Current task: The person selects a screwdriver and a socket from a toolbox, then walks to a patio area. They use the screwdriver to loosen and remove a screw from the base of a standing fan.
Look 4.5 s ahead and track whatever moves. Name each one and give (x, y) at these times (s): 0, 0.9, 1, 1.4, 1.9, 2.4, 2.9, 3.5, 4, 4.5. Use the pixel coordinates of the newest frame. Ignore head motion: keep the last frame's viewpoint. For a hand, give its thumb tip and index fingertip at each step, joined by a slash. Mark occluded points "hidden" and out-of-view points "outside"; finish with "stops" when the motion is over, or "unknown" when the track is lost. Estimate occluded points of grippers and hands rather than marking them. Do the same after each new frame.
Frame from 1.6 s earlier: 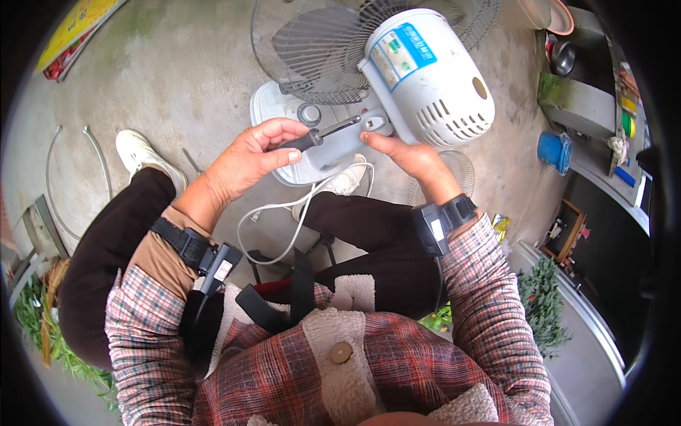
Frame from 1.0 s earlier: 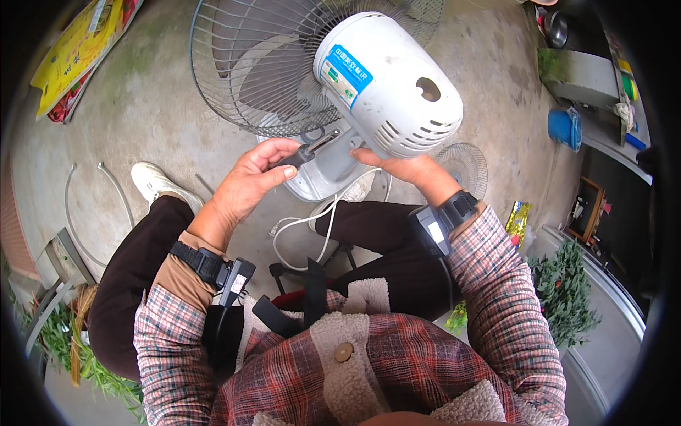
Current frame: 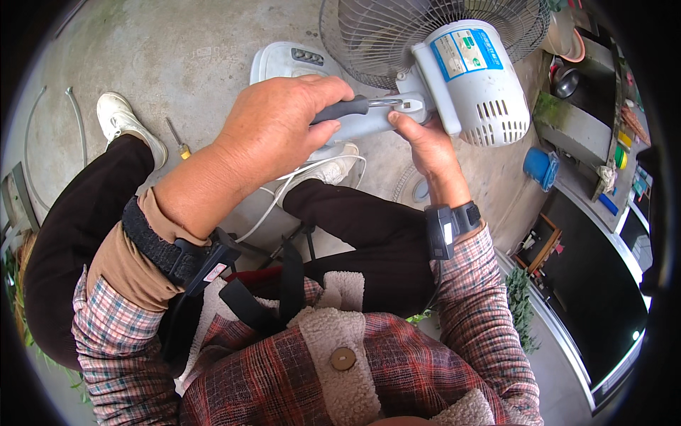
white electric fan with wire guard: (424, 77) (422, 76) (420, 76) (417, 79) (424, 75) (423, 73) (409, 79) (416, 80) (425, 75) (430, 71)
black-handled socket screwdriver: (356, 105) (370, 110) (364, 112) (355, 117) (353, 102) (363, 106) (355, 117) (354, 119) (346, 110) (343, 96)
left hand: (333, 121)/(343, 102) (334, 126)/(340, 115) (334, 132)/(347, 108) (346, 131)/(342, 121) (339, 112)/(336, 97) (344, 119)/(341, 104) (342, 126)/(334, 110) (348, 134)/(332, 124) (338, 121)/(327, 118) (321, 107)/(325, 100)
right hand: (391, 115)/(401, 93) (385, 119)/(394, 98) (383, 120)/(390, 101) (381, 123)/(388, 103) (386, 118)/(397, 96) (385, 117)/(396, 95) (379, 127)/(384, 108) (378, 125)/(385, 103) (385, 118)/(394, 99) (385, 116)/(392, 96)

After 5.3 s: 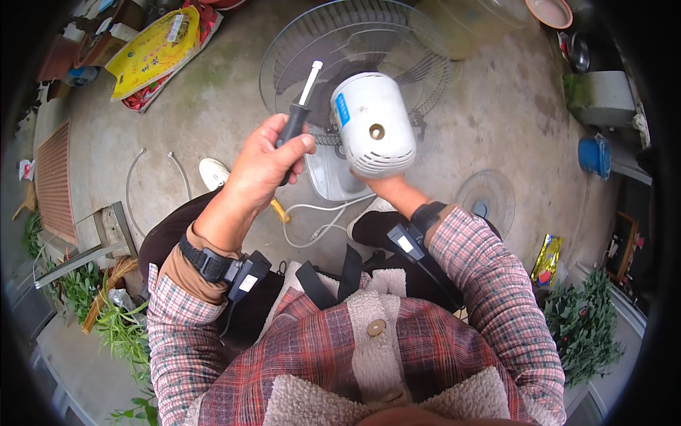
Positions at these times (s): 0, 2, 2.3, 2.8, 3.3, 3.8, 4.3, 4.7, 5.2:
white electric fan with wire guard: (360, 111) (346, 117) stops
black-handled socket screwdriver: (299, 110) (263, 100) (258, 90) (257, 85) (239, 55) (226, 1) outside outside outside
left hand: (310, 139)/(306, 134) (273, 131)/(268, 115) (263, 111)/(259, 99) (270, 97)/(261, 93) (251, 62)/(241, 65) (242, 9)/(229, 19) (243, 6)/(236, 10) outside/(232, 3) (242, 11)/(236, 17)
right hand: (353, 162)/(354, 141) (309, 239)/(301, 236) (308, 244)/(299, 243) (293, 250)/(282, 247) (316, 257)/(303, 255) (394, 210)/(399, 213) (401, 208)/(407, 210) (407, 220)/(412, 222) (420, 239)/(424, 240)

